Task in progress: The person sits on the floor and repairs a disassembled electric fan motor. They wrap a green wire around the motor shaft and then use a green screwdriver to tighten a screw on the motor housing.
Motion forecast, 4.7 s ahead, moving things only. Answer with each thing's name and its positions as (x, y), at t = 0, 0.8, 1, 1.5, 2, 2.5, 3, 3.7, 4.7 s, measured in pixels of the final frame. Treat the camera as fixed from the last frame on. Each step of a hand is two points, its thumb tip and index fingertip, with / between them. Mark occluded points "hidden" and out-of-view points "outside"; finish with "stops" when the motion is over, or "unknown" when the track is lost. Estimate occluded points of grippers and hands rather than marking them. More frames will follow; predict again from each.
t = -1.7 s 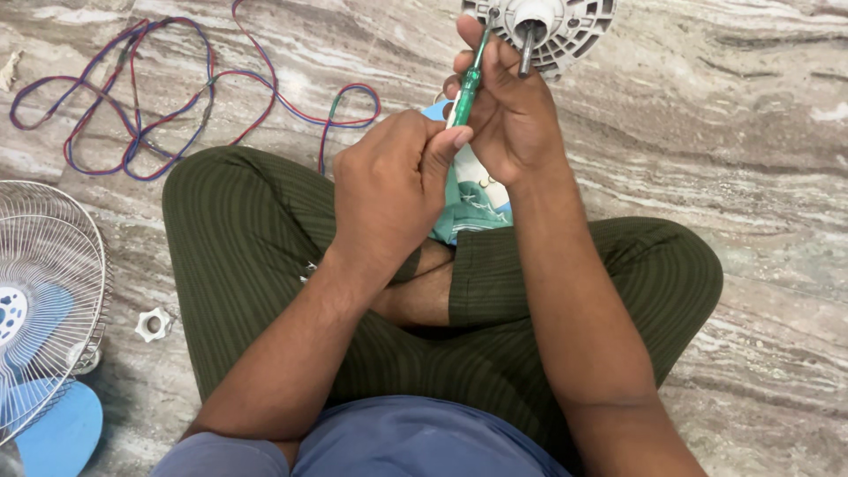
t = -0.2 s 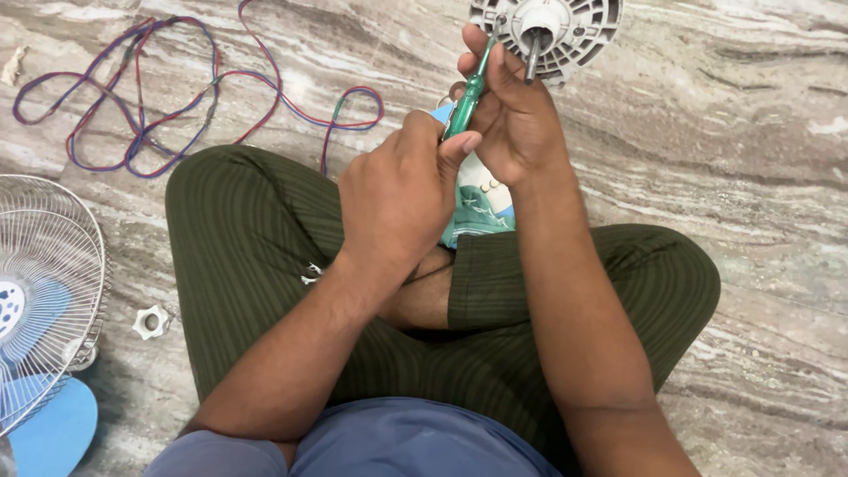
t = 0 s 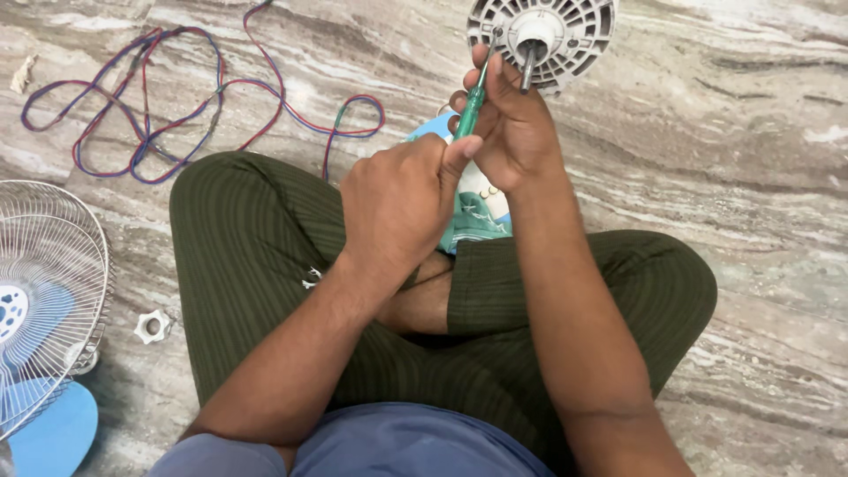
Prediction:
green screwdriver: (474, 102) (466, 99) (460, 97) (353, 69) (333, 73) (344, 81) (358, 95) (250, 75) (295, 99)
small metal screw: (497, 30) (497, 30) (497, 30) (508, 34) (510, 38) (506, 35) (512, 42) hidden hidden
left hand: (477, 143)/(433, 167) (461, 134)/(440, 138) (445, 129)/(429, 127) (341, 90)/(328, 97) (322, 89)/(314, 89) (336, 97)/(325, 100) (349, 114)/(338, 112) (235, 94)/(232, 93) (283, 110)/(275, 101)
right hand: (501, 64)/(478, 55) (507, 56)/(469, 53) (520, 47)/(478, 42) (526, 44)/(505, 34) (528, 45)/(518, 50) (529, 43)/(510, 45) (538, 42)/(526, 50) (363, 149)/(371, 147) (393, 176)/(390, 172)

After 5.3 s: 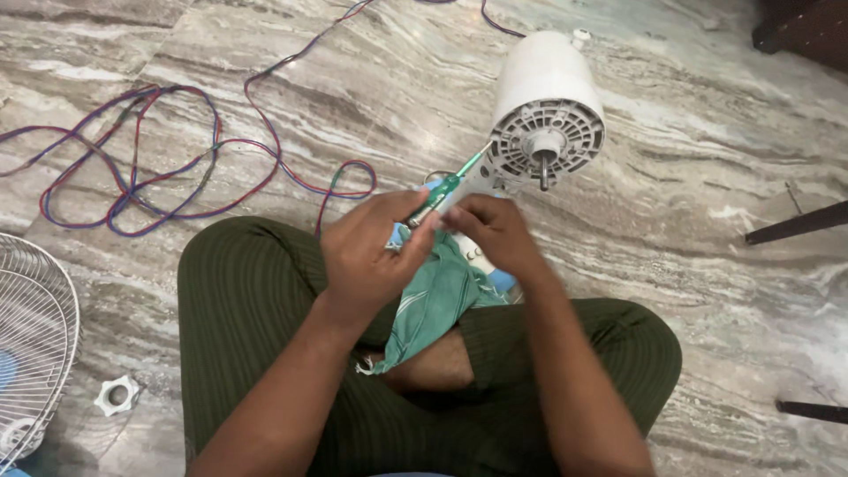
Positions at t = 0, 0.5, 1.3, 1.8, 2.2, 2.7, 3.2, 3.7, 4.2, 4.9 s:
green screwdriver: (447, 187) (528, 172) (536, 163) (547, 160) (547, 158) (553, 158) (562, 147) (556, 146) (542, 150) (556, 141)
left hand: (433, 214)/(418, 193) (512, 205)/(514, 179) (517, 196)/(533, 179) (523, 192)/(540, 182) (530, 188)/(541, 175) (544, 185)/(551, 169) (562, 181)/(558, 158) (553, 177)/(555, 155) (530, 178)/(547, 157) (552, 165)/(538, 160)
right hand: (458, 214)/(452, 225) (580, 173)/(611, 151) (536, 180)/(565, 147) (529, 182)/(567, 147) (527, 181)/(566, 146) (528, 180)/(566, 145) (528, 177)/(563, 144) stops

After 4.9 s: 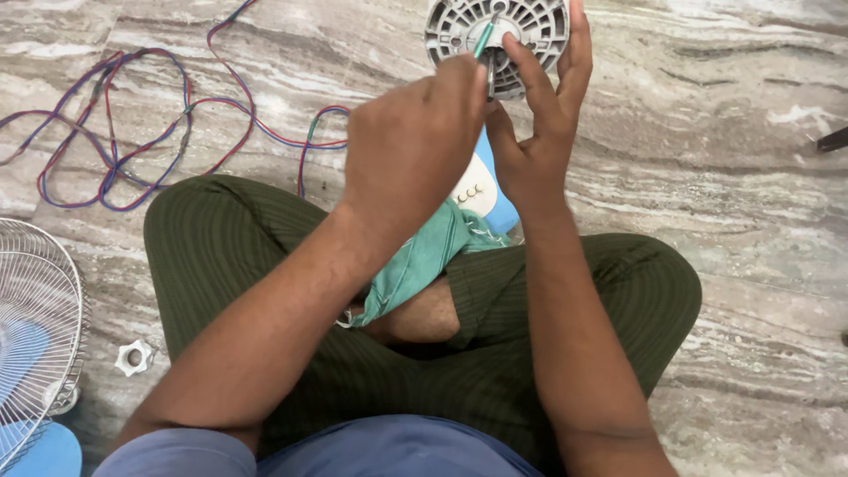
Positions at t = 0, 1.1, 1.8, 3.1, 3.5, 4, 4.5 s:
green screwdriver: (478, 48) (469, 73) (486, 71) (490, 78) (492, 88) (488, 88) (485, 86)
left hand: (479, 81)/(462, 77) (505, 80)/(469, 45) (499, 131)/(474, 98) (492, 140)/(482, 119) (508, 149)/(473, 134) (504, 146)/(468, 141) (496, 146)/(467, 133)
right hand: (488, 100)/(504, 52) (468, 60)/(482, 50) (469, 61)/(494, 41) (473, 53)/(488, 44) (472, 60)/(492, 58) (471, 62)/(505, 52) (473, 65)/(493, 54)

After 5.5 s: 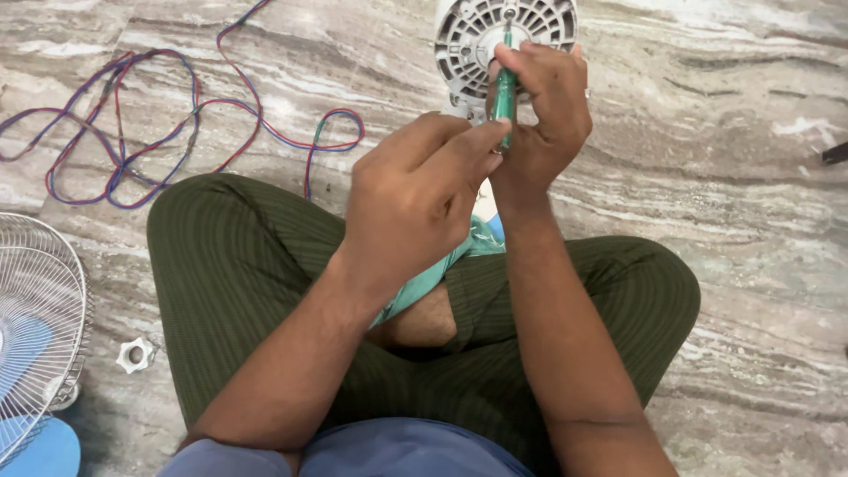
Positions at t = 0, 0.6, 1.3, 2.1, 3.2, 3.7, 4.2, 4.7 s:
left hand: (499, 160)/(495, 125) (498, 155)/(484, 127) (510, 161)/(481, 143) (495, 157)/(505, 131) (511, 167)/(531, 131) (517, 152)/(487, 128) (514, 157)/(499, 133) (513, 152)/(508, 129)
right hand: (483, 80)/(497, 53) (486, 76)/(500, 62) (484, 76)/(509, 43) (490, 85)/(498, 58) (501, 67)/(520, 54) (492, 76)/(526, 59) (495, 74)/(508, 63) (496, 71)/(514, 66)

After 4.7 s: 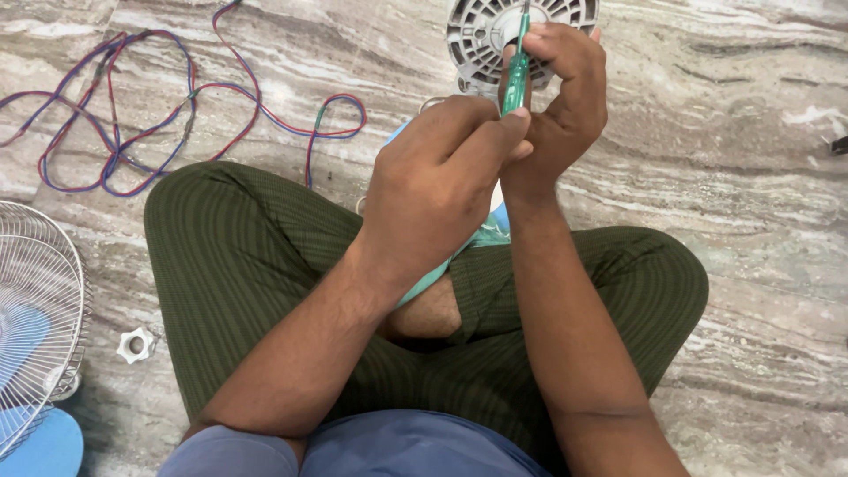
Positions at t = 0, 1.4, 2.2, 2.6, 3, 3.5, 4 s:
green screwdriver: (517, 76) (519, 75) (506, 85) (507, 89) (502, 87) (498, 83) (512, 87)
left hand: (524, 140)/(520, 116) (529, 145)/(510, 106) (520, 145)/(492, 123) (522, 159)/(494, 114) (518, 151)/(474, 132) (514, 141)/(478, 128) (518, 152)/(508, 107)
right hand: (506, 53)/(525, 47) (497, 58)/(523, 45) (490, 58)/(515, 32) (491, 65)/(506, 48) (479, 62)/(513, 51) (472, 71)/(506, 44) (467, 78)/(488, 65)

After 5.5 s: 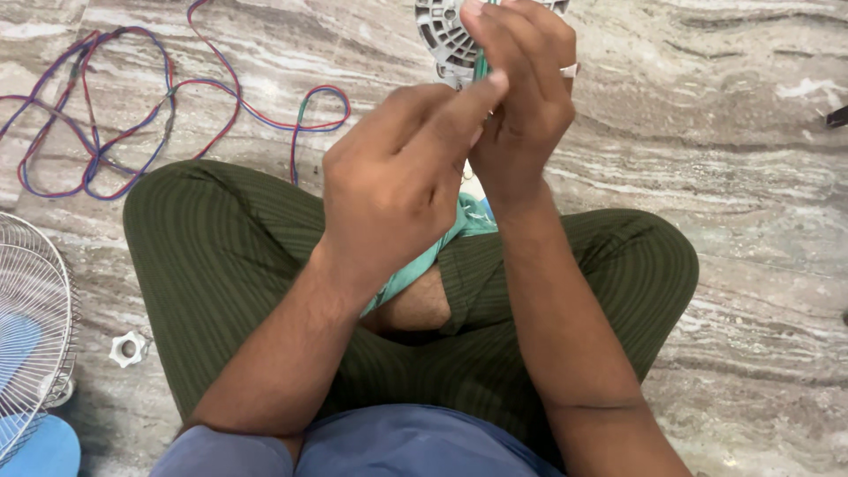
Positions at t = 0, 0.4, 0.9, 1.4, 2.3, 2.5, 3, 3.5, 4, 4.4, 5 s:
left hand: (467, 127)/(485, 93) (494, 135)/(466, 121) (481, 124)/(469, 109) (484, 128)/(489, 99) (494, 133)/(453, 113) (505, 144)/(466, 104) (472, 125)/(490, 94) (489, 135)/(475, 93) (487, 136)/(485, 105) (484, 134)/(486, 107) (455, 132)/(497, 103)
right hand: (460, 52)/(471, 11) (450, 58)/(491, 54) (450, 66)/(484, 31) (464, 63)/(482, 42) (456, 57)/(489, 38) (459, 48)/(489, 43) (479, 50)/(475, 16) (471, 55)/(488, 54) (459, 98)/(475, 56) (458, 100)/(481, 54) (474, 53)/(490, 46)

